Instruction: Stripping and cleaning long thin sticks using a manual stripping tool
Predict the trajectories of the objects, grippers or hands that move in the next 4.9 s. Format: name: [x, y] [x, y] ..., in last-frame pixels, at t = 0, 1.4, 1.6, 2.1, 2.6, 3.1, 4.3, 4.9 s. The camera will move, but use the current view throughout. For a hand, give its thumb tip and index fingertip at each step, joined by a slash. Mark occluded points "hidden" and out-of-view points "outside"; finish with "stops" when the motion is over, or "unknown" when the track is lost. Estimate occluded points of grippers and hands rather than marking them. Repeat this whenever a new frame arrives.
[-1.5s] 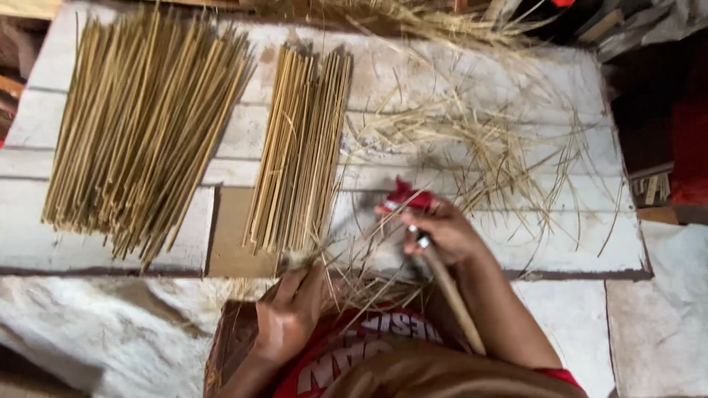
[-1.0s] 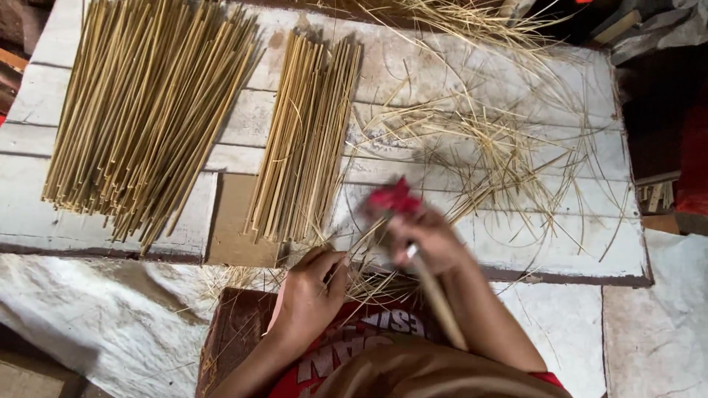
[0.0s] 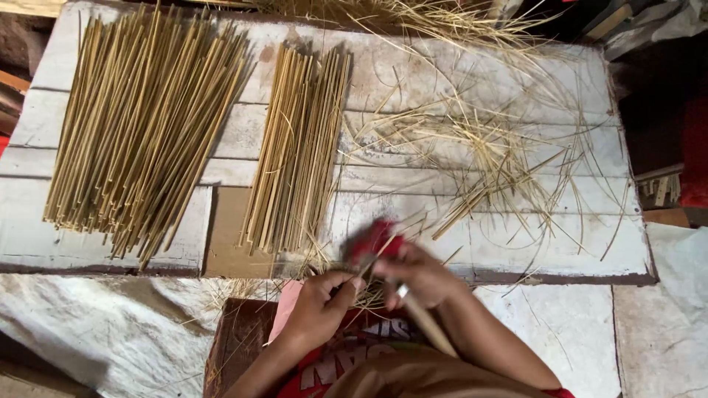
wooden-handled knife: [414, 308] [459, 284] [406, 309] [422, 294] [436, 284] [408, 307] [469, 270] [398, 301]
thin bamboo stick: [356, 276] [375, 235] [357, 264] [363, 256] [360, 257] [353, 266] [352, 265] [348, 253]
left hand: [356, 285]/[367, 289] [340, 283]/[326, 245] [345, 272]/[351, 266] [346, 277]/[354, 275] [343, 281]/[351, 279] [345, 280]/[354, 282] [326, 294]/[338, 286] [330, 271]/[337, 266]
right hand: [376, 269]/[358, 261] [433, 220]/[413, 204] [367, 270]/[352, 262] [384, 248]/[364, 212] [395, 224]/[375, 207] [365, 272]/[353, 268] [450, 191]/[432, 153] [355, 264]/[347, 271]

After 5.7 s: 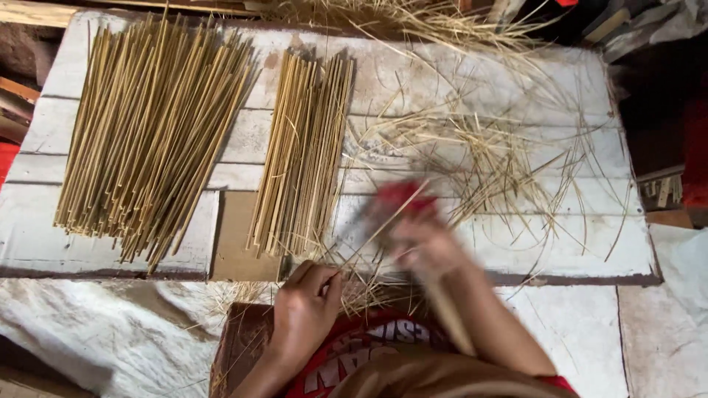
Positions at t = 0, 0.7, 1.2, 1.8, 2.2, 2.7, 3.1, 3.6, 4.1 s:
wooden-handled knife: [435, 287] [433, 287] [438, 290] [411, 305] [458, 271] [417, 275] [506, 257] [564, 284] [568, 284]
thin bamboo stick: [356, 254] [354, 256] [338, 271] [310, 294] [269, 293] hidden hidden hidden hidden
loose pile of bamboo shavings: [487, 157] [487, 157] [487, 157] [487, 157] [487, 157] [487, 157] [487, 157] [487, 157] [501, 70]
left hand: [337, 274]/[337, 274] [336, 272]/[332, 275] [338, 280]/[342, 273] [348, 266]/[351, 260] [309, 257]/[309, 262] [199, 135]/[195, 138] [231, 128]/[196, 114] [457, 289]/[448, 224] [458, 105]/[453, 76]
right hand: [388, 225]/[380, 194] [397, 235]/[388, 226] [401, 226]/[400, 235] [369, 267]/[367, 265] [434, 203]/[425, 189] [390, 219]/[380, 211] [501, 181]/[496, 175] [600, 200]/[594, 208] [603, 220]/[594, 217]

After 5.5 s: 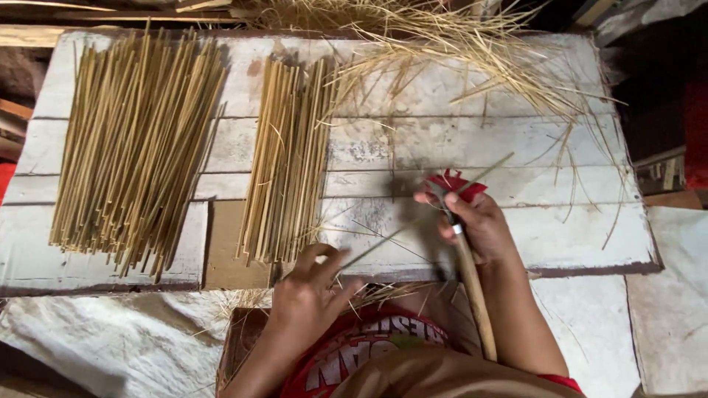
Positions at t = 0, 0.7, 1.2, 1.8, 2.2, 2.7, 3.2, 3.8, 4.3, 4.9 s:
wooden-handled knife: [468, 269] [499, 261] [492, 259] [447, 280] [399, 305] [435, 292] [499, 231] [484, 251] [469, 279] [490, 276]
thin bamboo stick: [420, 217] [381, 219] [397, 228] [394, 217] [385, 209] [388, 206] [390, 218] [381, 242] [201, 171] [349, 226]
left hand: [359, 277]/[349, 248] [324, 282]/[332, 284] [324, 298]/[335, 288] [328, 292]/[337, 275] [334, 283]/[347, 267] [332, 286]/[346, 270] [317, 302]/[339, 295] [300, 322]/[325, 320] [319, 218]/[314, 216] [226, 246]/[252, 223]
right hand: [447, 197]/[430, 195] [475, 176]/[462, 152] [450, 186]/[433, 162] [400, 218]/[383, 196] [355, 270]/[344, 271] [390, 237]/[389, 241] [494, 141]/[459, 132] [452, 175]/[432, 166] [465, 201]/[444, 193] [483, 202]/[458, 194]

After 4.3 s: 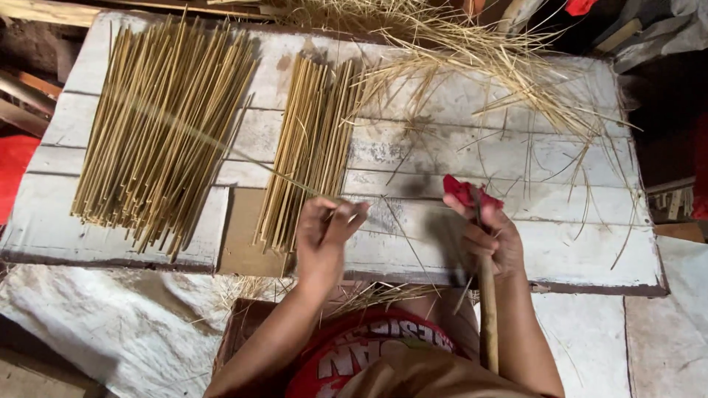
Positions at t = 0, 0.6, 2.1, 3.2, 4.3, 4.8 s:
wooden-handled knife: [487, 282] [505, 282] [475, 285] [499, 259] [435, 292] [446, 289]
thin bamboo stick: [238, 153] [377, 219] [386, 239] [385, 254] [366, 262] [365, 260]
left hand: [345, 210]/[341, 207] [259, 227]/[284, 207] [350, 286]/[355, 282] [346, 295]/[359, 287] [356, 279]/[368, 282] [358, 274]/[367, 266]
right hand: [488, 206]/[467, 196] [503, 210]/[478, 200] [492, 201]/[465, 199] [486, 171]/[483, 146] [399, 239]/[381, 218] [415, 232]/[393, 228]

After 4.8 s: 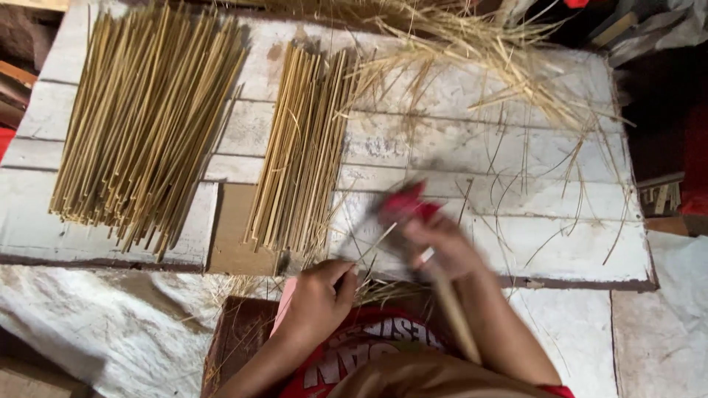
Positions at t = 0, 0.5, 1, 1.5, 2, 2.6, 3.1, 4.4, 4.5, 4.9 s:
wooden-handled knife: [442, 287] [433, 285] [394, 282] [498, 214] [345, 215] [455, 266] [450, 284] [464, 280] [464, 280] [478, 256]
thin bamboo stick: [360, 259] [357, 250] [348, 227] [265, 222] [178, 160] hidden hidden hidden hidden hidden
left hand: [352, 273]/[362, 265] [355, 263]/[361, 247] [325, 251]/[330, 245] [223, 275]/[229, 268] [174, 197]/[167, 201] [277, 198]/[268, 196] [275, 208]/[264, 207] [336, 268]/[338, 263] [345, 271]/[344, 246] [333, 275]/[338, 267]
right hand: [411, 230]/[389, 226] [398, 226]/[390, 214] [351, 239]/[338, 240] [501, 125]/[496, 130] [265, 137]/[266, 131] [433, 206]/[427, 206] [429, 226]/[422, 216] [438, 209]/[413, 199] [432, 208]/[410, 199] [432, 184]/[422, 175]

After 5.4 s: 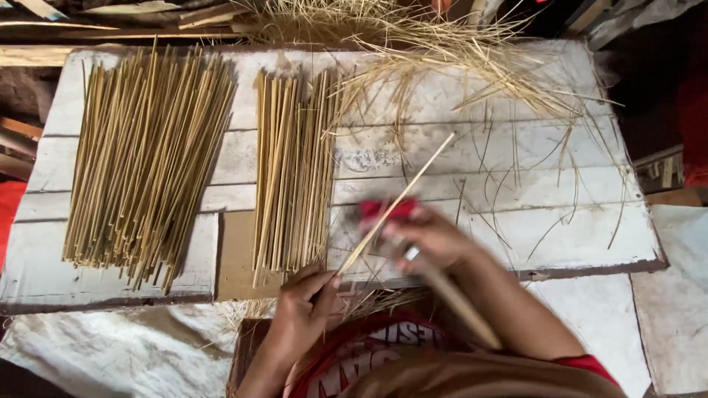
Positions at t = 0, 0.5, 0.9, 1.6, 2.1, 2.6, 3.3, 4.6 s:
wooden-handled knife: [436, 279] [418, 297] [432, 293] [407, 300] [401, 299] [411, 291] [469, 256] [423, 252]
thin bamboo stick: [387, 214] [382, 219] [376, 222] [383, 215] [382, 207] [383, 211] [387, 223] [354, 211]
left hand: [338, 282]/[345, 282] [341, 290]/[348, 270] [338, 293]/[353, 292] [342, 285]/[347, 271] [339, 281]/[345, 261] [335, 274]/[343, 266] [323, 294]/[326, 281] [306, 278]/[309, 276]
right hand: [384, 228]/[366, 209] [364, 254]/[348, 223] [387, 271]/[387, 266] [360, 265]/[343, 255] [357, 262]/[347, 270] [362, 250]/[348, 244] [421, 195]/[407, 173] [363, 202]/[343, 184]

